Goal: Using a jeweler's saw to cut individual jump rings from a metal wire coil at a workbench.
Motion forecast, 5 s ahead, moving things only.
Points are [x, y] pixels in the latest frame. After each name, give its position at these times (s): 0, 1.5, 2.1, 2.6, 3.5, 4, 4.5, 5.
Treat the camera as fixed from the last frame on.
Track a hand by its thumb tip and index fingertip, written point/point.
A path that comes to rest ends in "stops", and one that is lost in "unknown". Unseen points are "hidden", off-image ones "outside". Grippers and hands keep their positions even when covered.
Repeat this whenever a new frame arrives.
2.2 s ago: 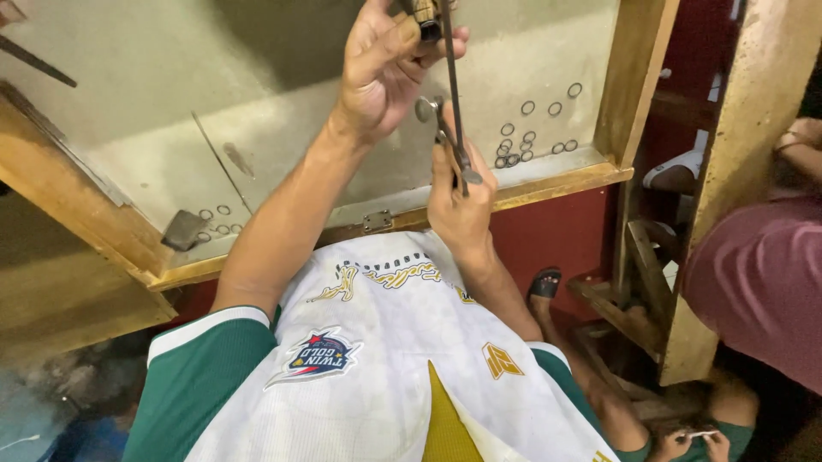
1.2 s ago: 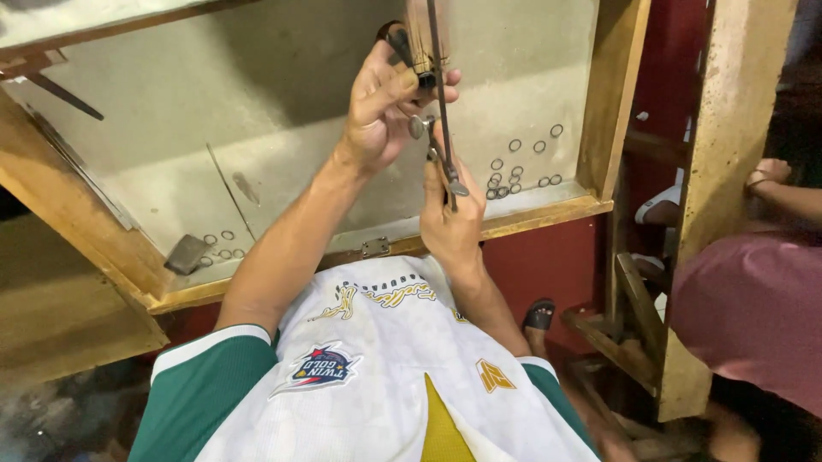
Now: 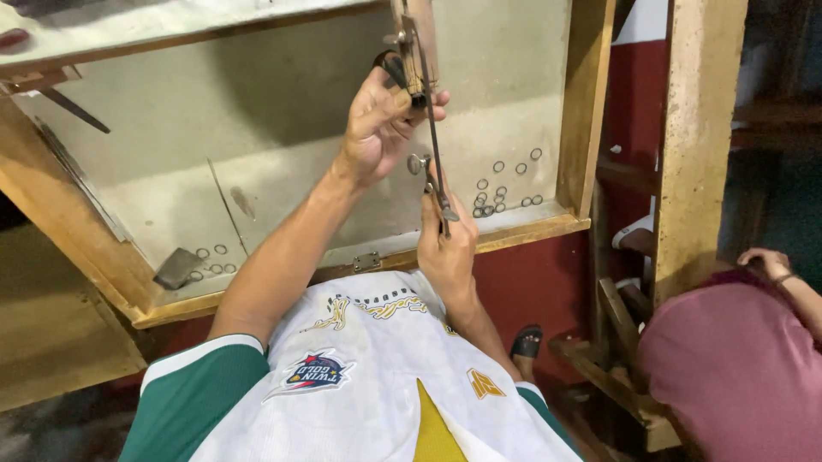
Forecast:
jeweler's saw: [433, 135] [472, 151] [471, 163] [477, 156] [545, 152] [529, 162] stops
long dark wire coil: [401, 77] [404, 97] [404, 97] [404, 97] [404, 97] [404, 97] [403, 132] [390, 169]
small cut piece of wire coil: hidden [425, 169] [418, 184] [429, 179] hidden hidden hidden [364, 145]
left hand: [407, 99]/[412, 62] [415, 172]/[416, 156] [414, 183]/[400, 181] [426, 185]/[416, 182] [481, 202]/[472, 181] unknown
right hand: [429, 197]/[435, 165] [436, 213]/[441, 177] [429, 226]/[433, 184] [439, 223]/[442, 183] [519, 212]/[540, 200] [407, 120]/[436, 107] [409, 134]/[418, 115] [394, 176]/[410, 150]

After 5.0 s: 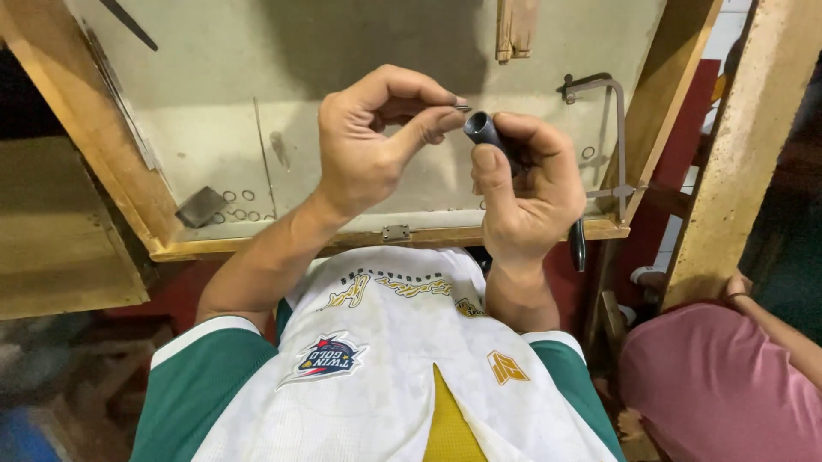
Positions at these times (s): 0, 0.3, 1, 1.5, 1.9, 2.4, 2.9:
long dark wire coil: [493, 139] [493, 153] [480, 173] [476, 181] [478, 184] stops
small cut piece of wire coil: [461, 108] [457, 132] [455, 159] [449, 170] [450, 175] [449, 181] [447, 183]
left hand: [457, 115]/[445, 102] [459, 153]/[453, 133] [446, 176]/[449, 164] [443, 184]/[448, 173] [441, 187]/[447, 180] stops
right hand: [489, 147]/[504, 122] [499, 164]/[494, 132] [467, 180]/[478, 153] [463, 189]/[475, 159] [463, 193]/[474, 165] [461, 195]/[472, 170] [460, 196]/[471, 175]

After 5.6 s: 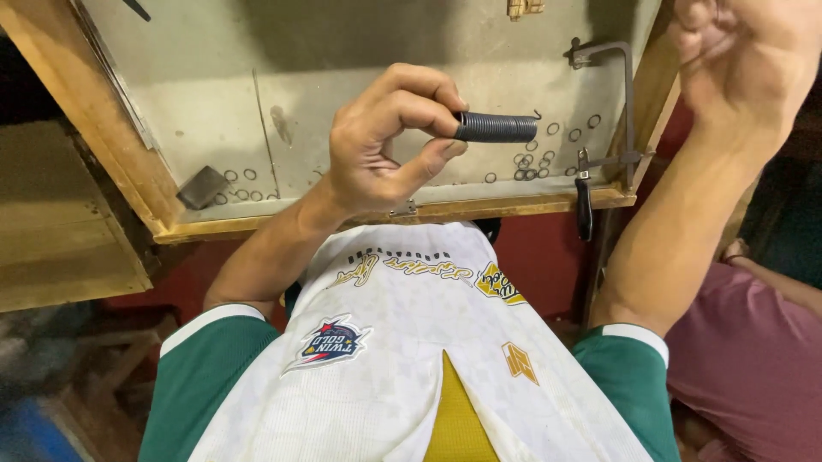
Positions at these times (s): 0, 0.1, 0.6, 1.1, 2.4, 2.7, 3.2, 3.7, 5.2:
long dark wire coil: [497, 127] [501, 131] [507, 134] [510, 99] [517, 96] [517, 94] [518, 94] [516, 94] [486, 136]
thin metal needle file: hidden hidden [703, 161] [636, 245] [626, 248] [623, 245] [624, 243] [621, 244] [604, 211]
left hand: [459, 137]/[453, 130] [461, 140]/[456, 133] [457, 161]/[463, 153] [473, 120]/[466, 109] [478, 117]/[476, 104] [480, 115]/[476, 103] [477, 114]/[476, 103] [477, 114]/[477, 104] [464, 130]/[456, 121]

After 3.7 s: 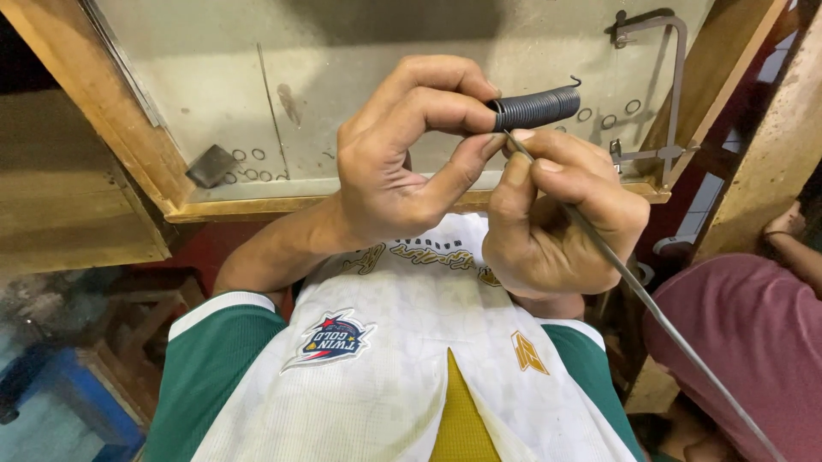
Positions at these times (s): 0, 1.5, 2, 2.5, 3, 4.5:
long dark wire coil: [537, 109] [498, 155] [473, 171] [469, 176] [472, 209] [474, 155]
thin metal needle file: [645, 295] [628, 254] [549, 226] [545, 226] [553, 261] [581, 236]
left hand: [489, 130]/[490, 118] [473, 146]/[465, 134] [468, 160]/[458, 150] [462, 165]/[463, 151] [452, 189]/[453, 180] [471, 140]/[457, 129]
right hand: [522, 158]/[552, 175] [599, 175]/[605, 158] [487, 174]/[531, 161] [481, 186]/[526, 167] [474, 214]/[527, 204] [550, 209]/[559, 166]

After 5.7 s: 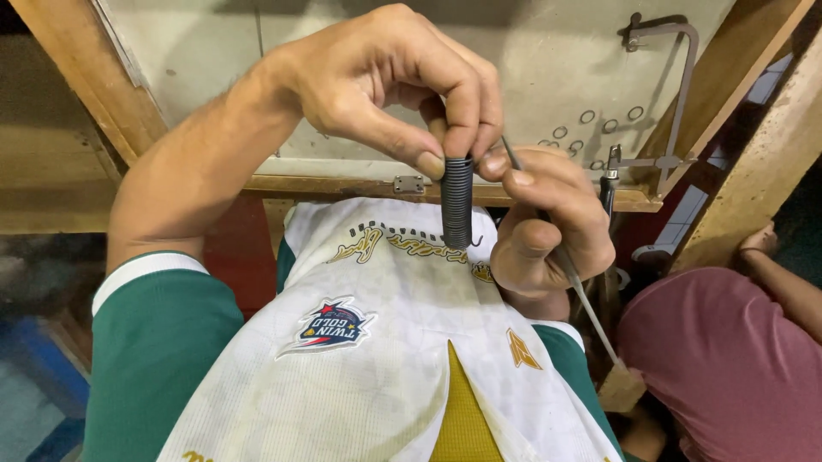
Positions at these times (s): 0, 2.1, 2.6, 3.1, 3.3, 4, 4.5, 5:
long dark wire coil: [457, 203] [552, 102] [528, 74] [540, 38] [546, 29] outside outside outside
thin metal needle file: [563, 254] [627, 184] hidden hidden hidden hidden hidden hidden
left hand: [441, 172]/[445, 164] [540, 95]/[542, 81] [512, 107]/[545, 76] [527, 68]/[554, 41] [535, 55]/[561, 32] [547, 33]/[566, 12] [545, 26]/[559, 12] [538, 22]/[553, 19]
right hand: [545, 239]/[520, 182] [556, 117]/[581, 75] unknown

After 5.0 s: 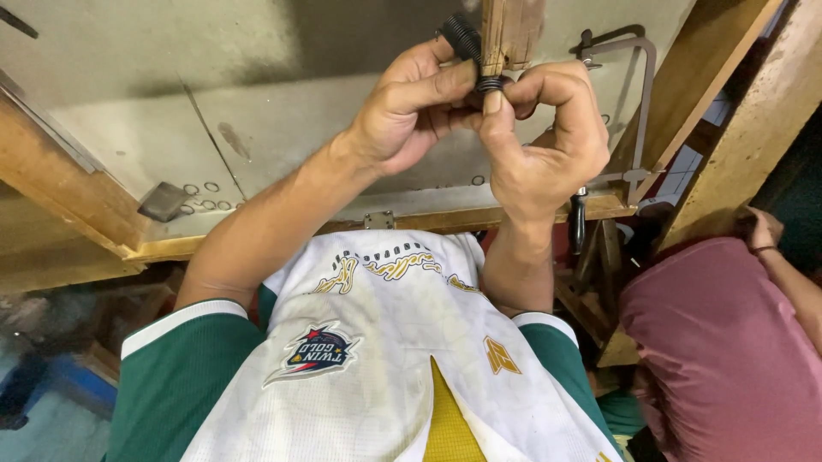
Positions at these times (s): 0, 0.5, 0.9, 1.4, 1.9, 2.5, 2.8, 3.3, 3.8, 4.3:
jeweler's saw: [629, 131] [629, 131] [629, 131] [629, 131] [629, 131] [629, 131] [629, 131] [629, 131] [707, 195] [576, 99]
long dark wire coil: [470, 49] [467, 54] [460, 60] [456, 57] [459, 50] [457, 46] [457, 43] [461, 46] [473, 40] [465, 36]
left hand: [471, 74]/[491, 60] [469, 70]/[490, 60] [466, 74]/[472, 61] [467, 72]/[469, 59] [467, 67]/[476, 62] [466, 69]/[462, 60] [469, 68]/[467, 64] [470, 69]/[477, 62] [476, 65]/[490, 53] [471, 62]/[489, 47]
right hand: [496, 87]/[512, 98] [500, 84]/[515, 98] [500, 84]/[514, 98] [500, 83]/[512, 94] [499, 80]/[510, 93] [501, 81]/[510, 92] [500, 80]/[510, 91] [568, 161]/[580, 162] [581, 206]/[588, 199] [511, 154]/[519, 117]

